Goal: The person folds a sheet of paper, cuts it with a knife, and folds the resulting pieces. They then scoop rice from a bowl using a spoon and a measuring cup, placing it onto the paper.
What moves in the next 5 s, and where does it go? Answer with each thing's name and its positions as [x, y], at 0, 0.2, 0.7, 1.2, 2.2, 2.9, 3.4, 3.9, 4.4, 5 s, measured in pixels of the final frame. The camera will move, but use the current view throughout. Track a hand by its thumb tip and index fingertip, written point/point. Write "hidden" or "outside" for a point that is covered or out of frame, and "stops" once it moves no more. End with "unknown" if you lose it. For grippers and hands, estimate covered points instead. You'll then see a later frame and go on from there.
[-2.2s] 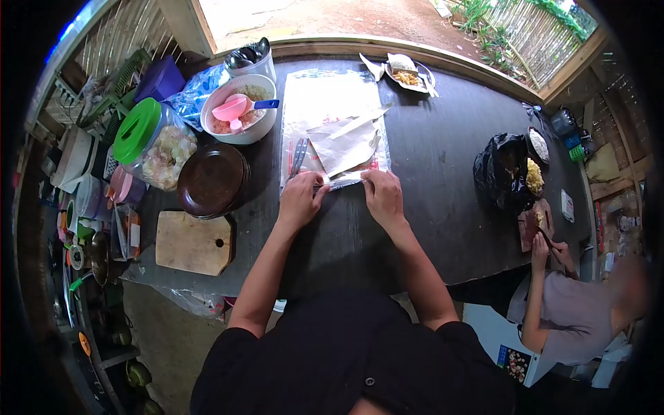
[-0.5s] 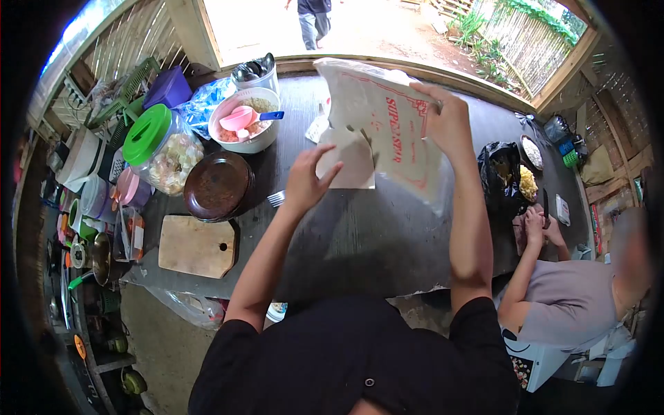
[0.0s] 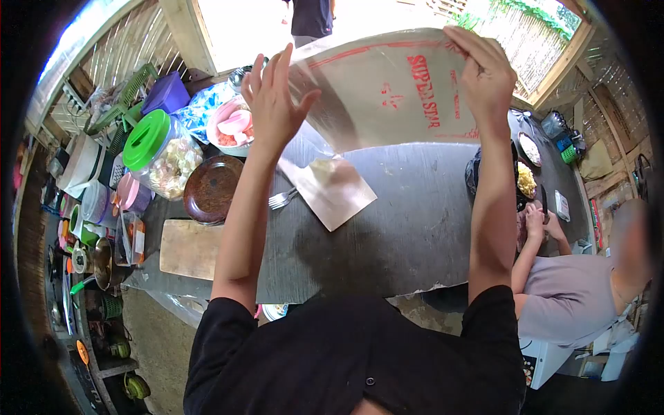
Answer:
clear plastic pack of wrapping paper with red print: [389, 91] [384, 81] [353, 163] [339, 157] [343, 157] [341, 154] stops
left hand: [317, 88]/[292, 46] [305, 86]/[291, 71] [306, 178]/[299, 173] [315, 192]/[302, 172] [346, 219]/[342, 206] [340, 211]/[338, 204] [336, 204]/[333, 202] [332, 210]/[336, 204] [335, 204]/[332, 201] [329, 209]/[329, 204]
right hand: [471, 48]/[447, 24] [480, 26]/[462, 6] [341, 152]/[335, 128] [348, 206]/[348, 201] [361, 216]/[359, 207] [356, 208]/[357, 205] [355, 203]/[357, 201] [357, 205]/[357, 204] [355, 198]/[357, 198] [351, 202]/[351, 201]

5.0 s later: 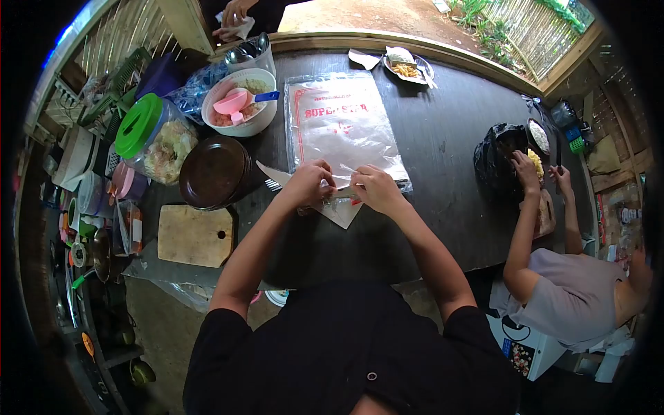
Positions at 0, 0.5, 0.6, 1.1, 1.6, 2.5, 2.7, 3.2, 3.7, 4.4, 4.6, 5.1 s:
clear plastic pack of wrapping paper with red print: [342, 130] [343, 129] [342, 128] [341, 131] [338, 132] [339, 131] [339, 133] [337, 138] [335, 138] [330, 142] [331, 140] [334, 136]
left hand: [331, 190]/[332, 185] [332, 187]/[331, 182] [331, 185]/[329, 181] [326, 193]/[327, 187] [328, 192]/[330, 184] [321, 171]/[327, 165] [321, 167]/[327, 161] [327, 156]/[329, 152] [329, 147]/[325, 142] [313, 138]/[311, 132] [312, 149]/[312, 141] [313, 154]/[314, 149]
right hand: [355, 184]/[355, 182] [354, 183]/[356, 181] [353, 181]/[356, 181] [352, 189]/[351, 185] [353, 188]/[350, 182] [354, 170]/[354, 167] [354, 166]/[355, 164] [351, 156]/[354, 151] [349, 142]/[351, 142] [376, 159]/[375, 143] [381, 161]/[380, 150] [393, 160]/[391, 143]

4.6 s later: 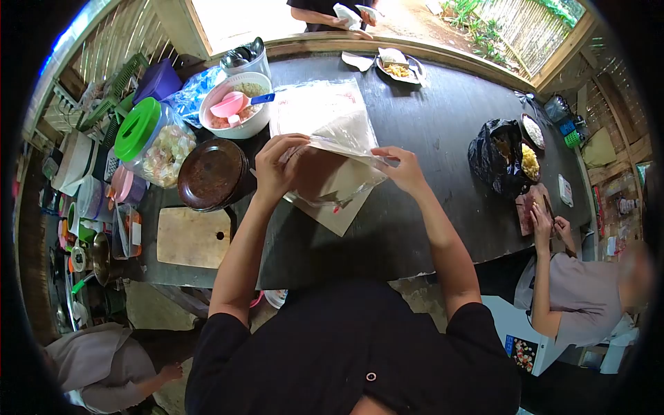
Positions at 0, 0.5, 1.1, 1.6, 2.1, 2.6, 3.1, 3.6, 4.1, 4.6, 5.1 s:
clear plastic pack of wrapping paper with red print: [326, 139] [329, 135] [337, 147] [339, 132] [363, 174] stops
large brown wrapping paper sheet: [334, 143] [338, 148] [341, 140] [370, 161] [435, 121] [369, 146] [369, 161] [361, 148] [353, 143] [356, 140] [365, 140]
left hand: [307, 147]/[307, 140] [308, 152]/[309, 147] [328, 179]/[332, 159] [330, 172]/[338, 152] [335, 80]/[340, 66] [306, 120]/[315, 115] [330, 166]/[333, 161] [322, 161]/[338, 149] [346, 199]/[350, 188] [316, 186]/[321, 177] [320, 172]/[313, 156]
right hand: [375, 158]/[374, 148] [388, 157]/[385, 141] [382, 155]/[383, 150] [430, 117]/[431, 111] [587, 69]/[586, 57] [441, 153]/[437, 154] [441, 189]/[441, 189] [398, 201]/[394, 198] [375, 192]/[374, 187] [399, 186]/[393, 178] [408, 172]/[406, 173]

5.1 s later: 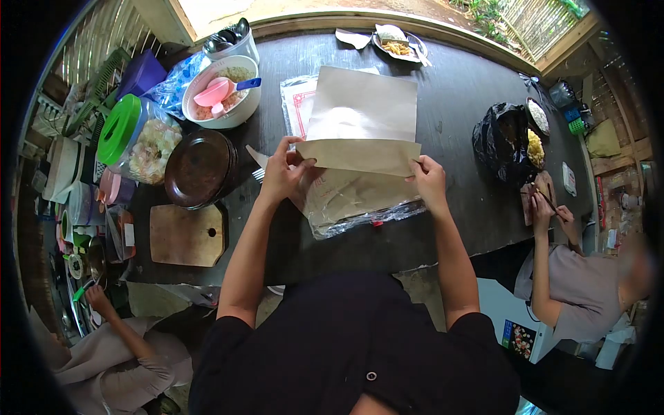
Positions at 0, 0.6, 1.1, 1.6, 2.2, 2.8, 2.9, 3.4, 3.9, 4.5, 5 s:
large brown wrapping paper sheet: [362, 124] [342, 135] [347, 132] [356, 126] stops
left hand: [314, 161]/[305, 143] [306, 171]/[294, 146] [300, 169]/[291, 151] [308, 155]/[296, 135] [315, 154]/[306, 136] [316, 153]/[312, 140] [316, 152]/[314, 145] [333, 158]/[332, 145] [340, 167]/[324, 136] [363, 187]/[358, 160] [360, 197]/[359, 170]
right hand: [410, 158]/[407, 160] [406, 157]/[406, 157] [412, 160]/[414, 160] [406, 158]/[410, 158] [411, 160]/[413, 162] [413, 159]/[415, 161] [413, 159]/[415, 160] [372, 169]/[376, 151] [378, 198]/[400, 159] [369, 209]/[388, 172] [369, 202]/[374, 173]

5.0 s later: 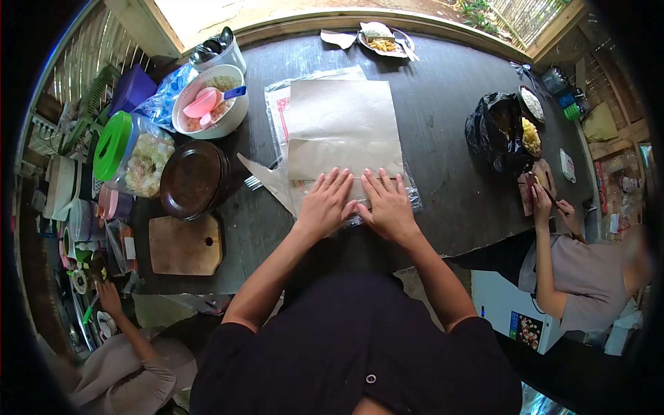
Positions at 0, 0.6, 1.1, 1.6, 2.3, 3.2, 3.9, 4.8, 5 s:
large brown wrapping paper sheet: [343, 128] [341, 129] [340, 127] [339, 126] [328, 133] [328, 133] [328, 133] hidden hidden
left hand: [353, 198]/[350, 171] [351, 210]/[333, 173] [351, 213]/[332, 174] [327, 209]/[302, 172] [327, 202]/[303, 172] [304, 307]/[297, 298] [331, 413]/[331, 410] outside outside
right hand: [362, 203]/[366, 173] [343, 200]/[343, 175] [353, 198]/[353, 177] [377, 193]/[380, 171] [351, 196]/[368, 166] [376, 258]/[377, 244] [408, 356]/[410, 352] [262, 414]/[260, 409] [249, 408]/[251, 403]

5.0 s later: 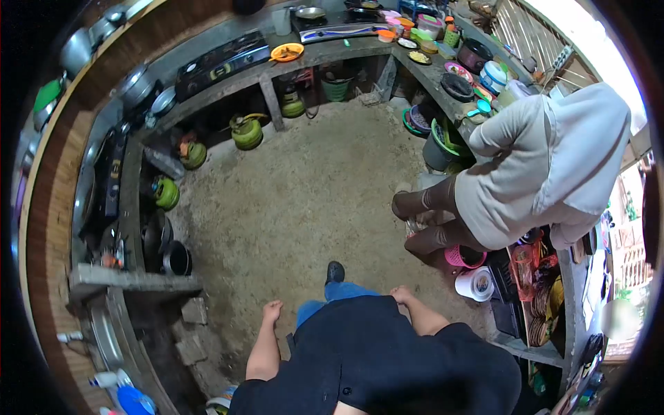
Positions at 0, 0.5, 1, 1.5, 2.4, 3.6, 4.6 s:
black-handled kitchen knife: hidden hidden hidden hidden [462, 31] [464, 23] [368, 85]
left hand: [282, 301]/[279, 298] [269, 225]/[271, 228] [297, 105]/[299, 106] [358, 73]/[358, 74] [443, 25]/[444, 27] [464, 25]/[466, 32] [353, 81]/[350, 86]
right hand: [386, 294]/[388, 294] [370, 197]/[371, 197] [380, 144]/[380, 146] [423, 96]/[424, 98] [459, 34]/[460, 34] [469, 29]/[470, 31] [345, 78]/[347, 83]

